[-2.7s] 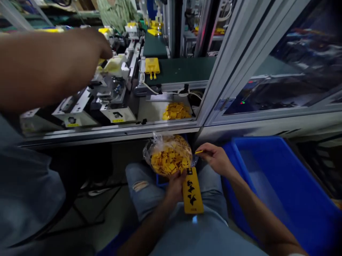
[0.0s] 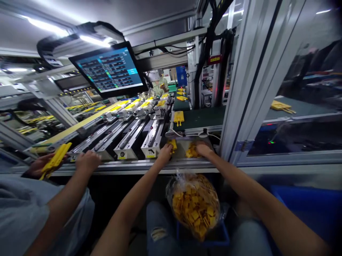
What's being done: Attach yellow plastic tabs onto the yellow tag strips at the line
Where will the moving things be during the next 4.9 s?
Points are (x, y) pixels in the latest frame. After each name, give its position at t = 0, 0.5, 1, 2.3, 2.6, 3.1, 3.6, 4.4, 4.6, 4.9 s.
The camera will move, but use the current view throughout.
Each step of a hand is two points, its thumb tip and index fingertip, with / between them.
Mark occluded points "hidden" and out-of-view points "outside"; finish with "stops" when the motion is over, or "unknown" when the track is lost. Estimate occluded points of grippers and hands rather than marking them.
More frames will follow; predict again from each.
yellow printed tag: (178, 117) (178, 117) (188, 116) (234, 254) (234, 255) outside outside (173, 146) stops
small yellow plastic tab: hidden (197, 149) (212, 172) (227, 227) (228, 229) (223, 240) (212, 242) hidden hidden hidden
left hand: (169, 153)/(174, 149) (172, 141)/(177, 140) (204, 128)/(195, 121) (226, 220)/(228, 230) (227, 223)/(229, 232) (225, 244)/(224, 237) (215, 245)/(215, 240) (171, 152)/(175, 147) (169, 150)/(172, 149) (168, 153)/(172, 153)
right hand: (195, 148)/(197, 147) (196, 150)/(197, 149) (211, 172)/(212, 174) (230, 229)/(226, 227) (230, 230)/(227, 228) (223, 242)/(233, 247) (215, 245)/(221, 246) (200, 153)/(198, 151) stops

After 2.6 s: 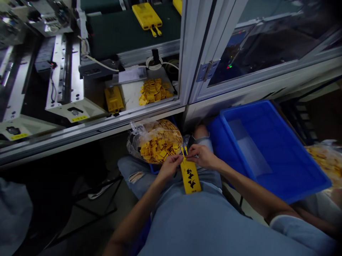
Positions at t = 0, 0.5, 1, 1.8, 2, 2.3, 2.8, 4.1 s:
yellow printed tag: (190, 176) (187, 184) (182, 194) (98, 98) (103, 102) (101, 101) hidden (112, 99)
yellow printed tag: (146, 16) (146, 16) (146, 16) (146, 16) (146, 16) (146, 16) outside (191, 177)
small yellow plastic tab: (186, 159) (183, 171) (175, 175) hidden hidden hidden hidden hidden
small yellow plastic tab: hidden hidden hidden hidden hidden (148, 93) (170, 126) (187, 160)
left hand: (185, 158)/(186, 161) (184, 175)/(183, 169) (177, 179)/(177, 174) (103, 108)/(106, 99) (101, 106)/(108, 103) (101, 111)/(108, 109) (143, 41)/(124, 42) (186, 156)/(188, 162)
right hand: (187, 159)/(185, 159) (183, 173)/(190, 171) (176, 176)/(181, 175) (152, 101)/(149, 99) (150, 103)/(148, 100) (149, 99)/(149, 98) (168, 131)/(166, 125) (188, 160)/(186, 159)

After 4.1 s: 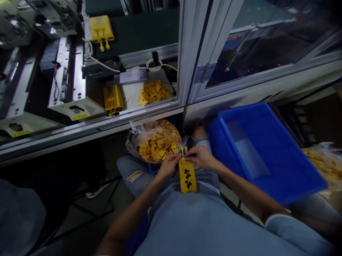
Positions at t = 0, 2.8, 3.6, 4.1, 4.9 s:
yellow printed tag: (188, 176) (112, 101) (110, 96) stops
yellow printed tag: (101, 28) (101, 28) (136, 47) (178, 151) (187, 173)
small yellow plastic tab: hidden hidden (173, 120) (196, 126) (189, 151)
left hand: (184, 155)/(186, 161) (102, 108)/(105, 106) (140, 66)/(151, 51) (172, 141)/(170, 134) (186, 161)/(185, 160)
right hand: (186, 159)/(184, 159) (147, 95)/(147, 95) (171, 122)/(173, 124) (195, 128)/(192, 124) (190, 150)/(189, 150)

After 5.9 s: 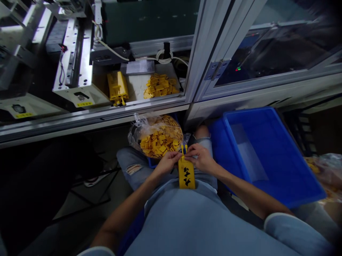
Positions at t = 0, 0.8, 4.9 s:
yellow printed tag: (186, 173) (183, 183) (109, 84)
small yellow plastic tab: (185, 158) (182, 173) hidden
left hand: (185, 155)/(185, 159) (180, 176)/(181, 173) unknown
right hand: (186, 158)/(184, 158) (182, 176)/(186, 176) (224, 114)/(220, 118)

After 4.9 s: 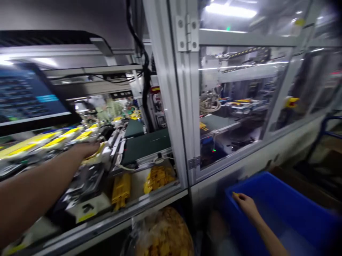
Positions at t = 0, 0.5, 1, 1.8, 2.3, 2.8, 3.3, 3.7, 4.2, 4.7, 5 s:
yellow printed tag: hidden hidden (149, 141) outside outside outside outside outside (122, 191) stops
small yellow plastic tab: (236, 196) (237, 199) (229, 205) (210, 216) outside outside outside hidden hidden hidden hidden

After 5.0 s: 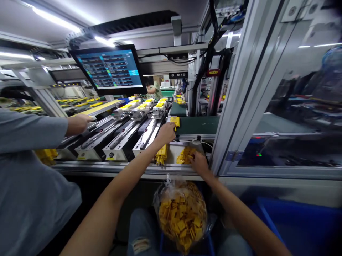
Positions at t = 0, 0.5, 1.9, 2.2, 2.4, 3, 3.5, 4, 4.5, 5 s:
yellow printed tag: (175, 122) (189, 129) outside outside outside outside (171, 161) (163, 150) stops
small yellow plastic tab: (191, 157) (208, 181) (211, 247) (212, 247) outside outside hidden hidden hidden hidden
left hand: (172, 131)/(176, 128) (194, 140)/(197, 134) (211, 238)/(212, 248) unknown
right hand: (191, 159)/(191, 156) (206, 181)/(206, 177) (212, 248)/(209, 247) (212, 248)/(212, 244) outside outside (213, 229)/(217, 240) (204, 185)/(205, 190) (192, 153)/(191, 153) (187, 154)/(188, 154)

